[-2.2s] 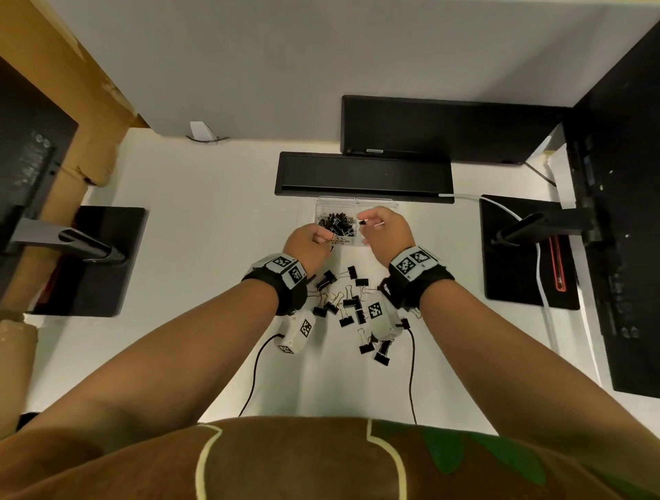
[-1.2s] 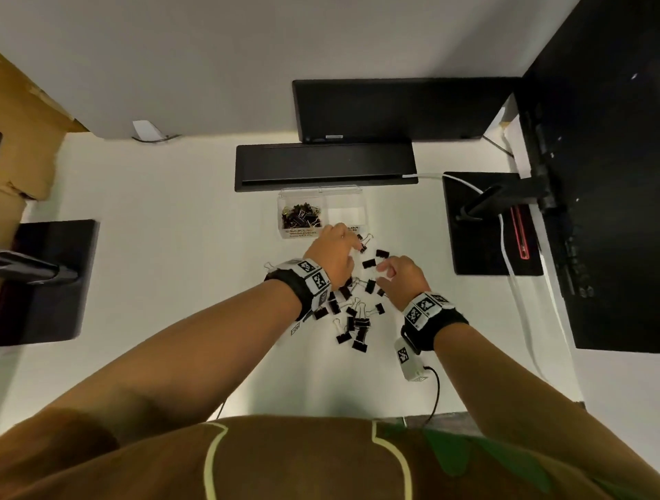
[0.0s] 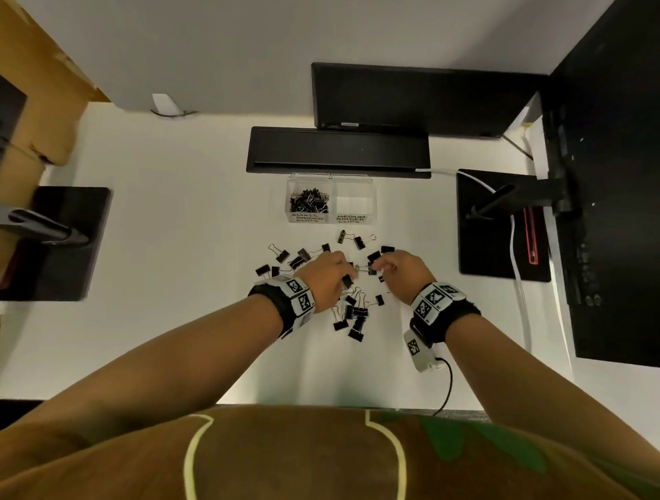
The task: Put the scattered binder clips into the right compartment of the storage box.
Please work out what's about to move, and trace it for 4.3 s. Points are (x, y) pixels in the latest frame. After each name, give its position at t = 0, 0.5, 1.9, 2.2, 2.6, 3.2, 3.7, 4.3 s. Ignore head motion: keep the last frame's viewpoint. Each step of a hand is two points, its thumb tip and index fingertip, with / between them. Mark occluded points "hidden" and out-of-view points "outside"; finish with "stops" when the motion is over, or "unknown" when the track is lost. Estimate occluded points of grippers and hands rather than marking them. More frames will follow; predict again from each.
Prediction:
left hand: (336, 280)/(355, 273) (334, 283)/(354, 256) (339, 284)/(333, 287) (353, 315)/(347, 301) (336, 277)/(331, 279) (307, 273)/(310, 267) (293, 265)/(298, 244) (294, 214)/(297, 216)
right hand: (390, 266)/(373, 269) (383, 276)/(381, 270) (370, 285)/(366, 275) (361, 288)/(359, 283) (371, 268)/(373, 275) (348, 256)/(356, 263) (348, 262)/(342, 255) (341, 252)/(341, 257)

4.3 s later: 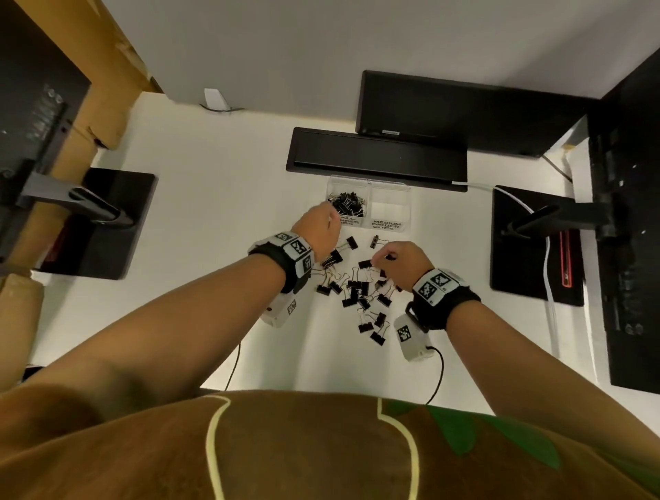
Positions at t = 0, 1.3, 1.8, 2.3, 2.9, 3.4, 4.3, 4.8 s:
black binder clip: hidden hidden hidden hidden hidden hidden (371, 265) (390, 254)
left hand: (335, 216)/(336, 217) (324, 288)/(328, 272) (344, 297)/(355, 281) (350, 301)/(346, 288) (350, 282)/(352, 266) (362, 284)/(361, 267) (345, 277)/(351, 264) (344, 275)/(346, 265)
right hand: (376, 256)/(374, 262) (370, 276)/(357, 266) (380, 297)/(377, 281) (364, 301)/(362, 288) (378, 282)/(373, 263) (377, 285)/(375, 272) (376, 280)/(364, 260) (380, 263)/(385, 254)

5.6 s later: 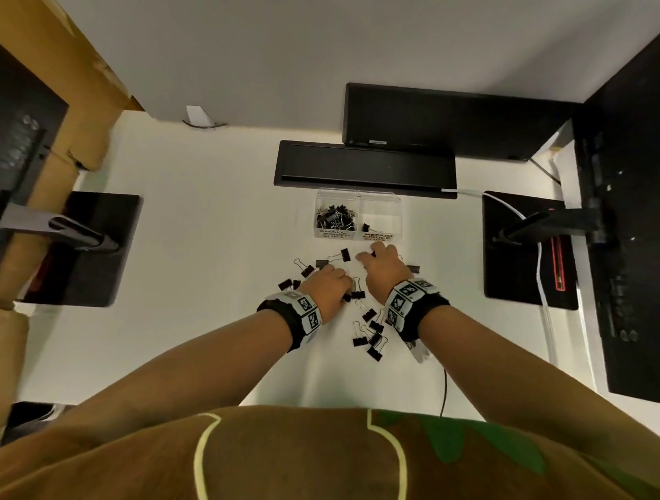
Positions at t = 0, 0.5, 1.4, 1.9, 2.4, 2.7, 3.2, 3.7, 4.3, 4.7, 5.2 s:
black binder clip: hidden (372, 282) (378, 218) hidden hidden hidden hidden hidden hidden hidden hidden
black binder clip: (345, 255) (351, 266) (349, 275) (384, 217) hidden hidden hidden hidden hidden hidden hidden
black binder clip: hidden hidden hidden (413, 273) (422, 278) (404, 279) (395, 274) (390, 199) hidden hidden hidden
black binder clip: hidden hidden hidden hidden hidden hidden hidden hidden hidden (396, 311) (405, 263)
left hand: (342, 294)/(348, 287) (337, 277)/(350, 243) (339, 278)/(348, 267) (386, 220)/(385, 213) (386, 279)/(401, 266) (374, 298)/(380, 287) (384, 251)/(384, 243) (352, 263)/(361, 253) (344, 299)/(352, 292) (366, 323)/(375, 314) (358, 316)/(362, 311)
right hand: (378, 275)/(362, 256) (377, 283)/(369, 280) (401, 214)/(397, 202) (410, 273)/(409, 267) (420, 277)/(415, 271) (394, 283)/(395, 267) (392, 279)/(389, 272) (387, 200)/(385, 195) (392, 303)/(383, 287) (389, 322)/(390, 303) (397, 276)/(399, 263)

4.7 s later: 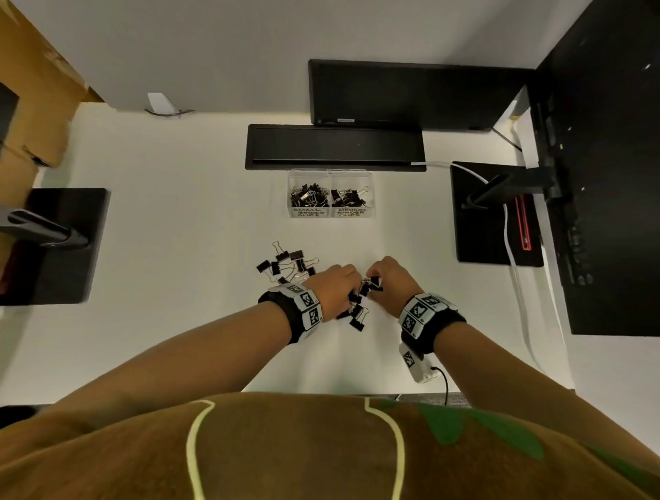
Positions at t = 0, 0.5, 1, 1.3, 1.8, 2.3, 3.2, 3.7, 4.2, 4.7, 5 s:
black binder clip: (374, 282) (379, 234) hidden hidden hidden hidden hidden hidden hidden hidden hidden
black binder clip: hidden hidden (331, 257) (340, 207) (362, 199) hidden hidden hidden hidden hidden hidden
black binder clip: hidden (366, 284) (366, 284) (366, 284) (368, 282) (384, 286) hidden hidden hidden hidden hidden
black binder clip: hidden hidden hidden hidden hidden hidden (375, 294) (386, 220) (353, 187) hidden hidden
left hand: (346, 295)/(354, 286) (338, 290)/(342, 286) (335, 260)/(336, 257) (347, 206)/(349, 203) (358, 226)/(364, 207) (341, 322)/(343, 308) (339, 291)/(357, 263) (343, 288)/(358, 273) (340, 282)/(348, 269) (337, 267)/(338, 260) (341, 222)/(347, 217)
right hand: (368, 293)/(369, 276) (372, 247)/(373, 235) (362, 190)/(358, 169) (374, 224)/(360, 223) (368, 287)/(365, 279) (374, 287)/(368, 286) (382, 293)/(374, 292) (387, 224)/(382, 217) (351, 188)/(344, 183) (349, 302)/(348, 274) (350, 299)/(351, 283)

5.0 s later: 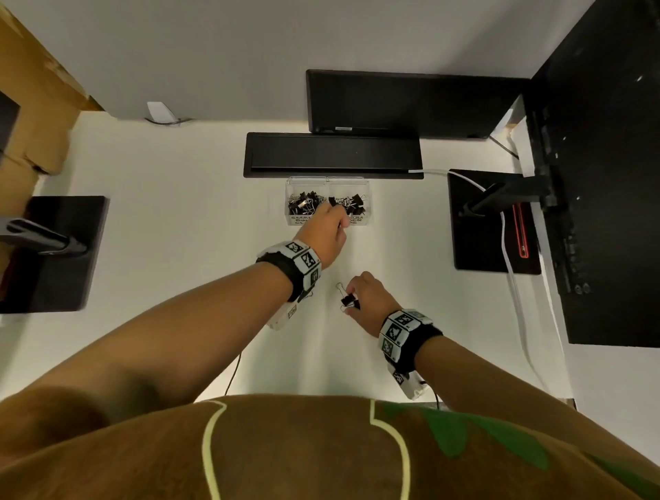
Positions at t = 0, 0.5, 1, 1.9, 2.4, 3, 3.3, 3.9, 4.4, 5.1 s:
black binder clip: (351, 301) (352, 291) (354, 197) hidden hidden hidden hidden hidden hidden hidden
black binder clip: hidden hidden (309, 281) (315, 278) (354, 201) hidden hidden hidden hidden hidden
black binder clip: hidden hidden hidden (295, 267) (295, 267) (299, 261) (314, 257) hidden hidden hidden
black binder clip: hidden hidden hidden (283, 255) (283, 255) (283, 255) (283, 255) (283, 255) (296, 260) (328, 262)
black binder clip: hidden hidden hidden (247, 267) (263, 279) (264, 280) (268, 278) (270, 274) (269, 282) (300, 269)
left hand: (338, 230)/(344, 225) (331, 231)/(341, 198) (302, 302)/(298, 281) (254, 270)/(246, 250) (261, 284)/(267, 271) (263, 283)/(264, 275) (269, 282)/(267, 275) (267, 279)/(268, 273) (267, 287)/(271, 277) (289, 273)/(293, 261)
right hand: (347, 306)/(348, 290) (355, 292)/(354, 289) (359, 198)/(356, 193) (315, 283)/(309, 271) (349, 203)/(347, 198) (301, 267)/(302, 249) (311, 263)/(323, 255) (298, 233)/(292, 225) (305, 258)/(295, 256) (332, 269)/(326, 260)

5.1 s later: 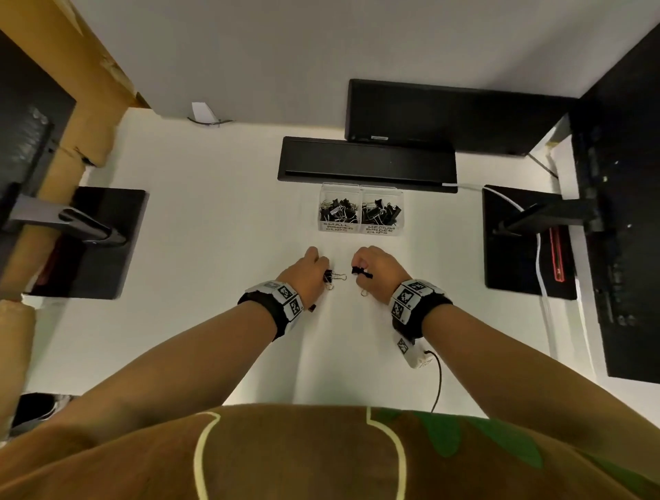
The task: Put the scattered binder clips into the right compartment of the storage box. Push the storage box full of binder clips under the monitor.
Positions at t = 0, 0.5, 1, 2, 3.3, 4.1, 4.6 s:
black binder clip: (360, 271) (385, 194) hidden hidden hidden hidden hidden
black binder clip: (328, 275) (326, 268) (350, 199) hidden hidden hidden hidden
black binder clip: hidden hidden (330, 272) (387, 240) (391, 206) hidden hidden
black binder clip: (312, 307) (312, 307) (312, 307) hidden (381, 209) hidden hidden
left hand: (318, 278)/(321, 266) (328, 270)/(327, 264) (357, 203)/(357, 195) (330, 296)/(335, 276) (376, 207)/(382, 200) (327, 180)/(320, 180) (322, 204)/(329, 197)
right hand: (361, 277)/(355, 268) (386, 197)/(383, 189) (356, 269)/(340, 258) (379, 241)/(379, 231) (395, 206)/(388, 202) (403, 179)/(398, 205) (392, 218)/(394, 214)

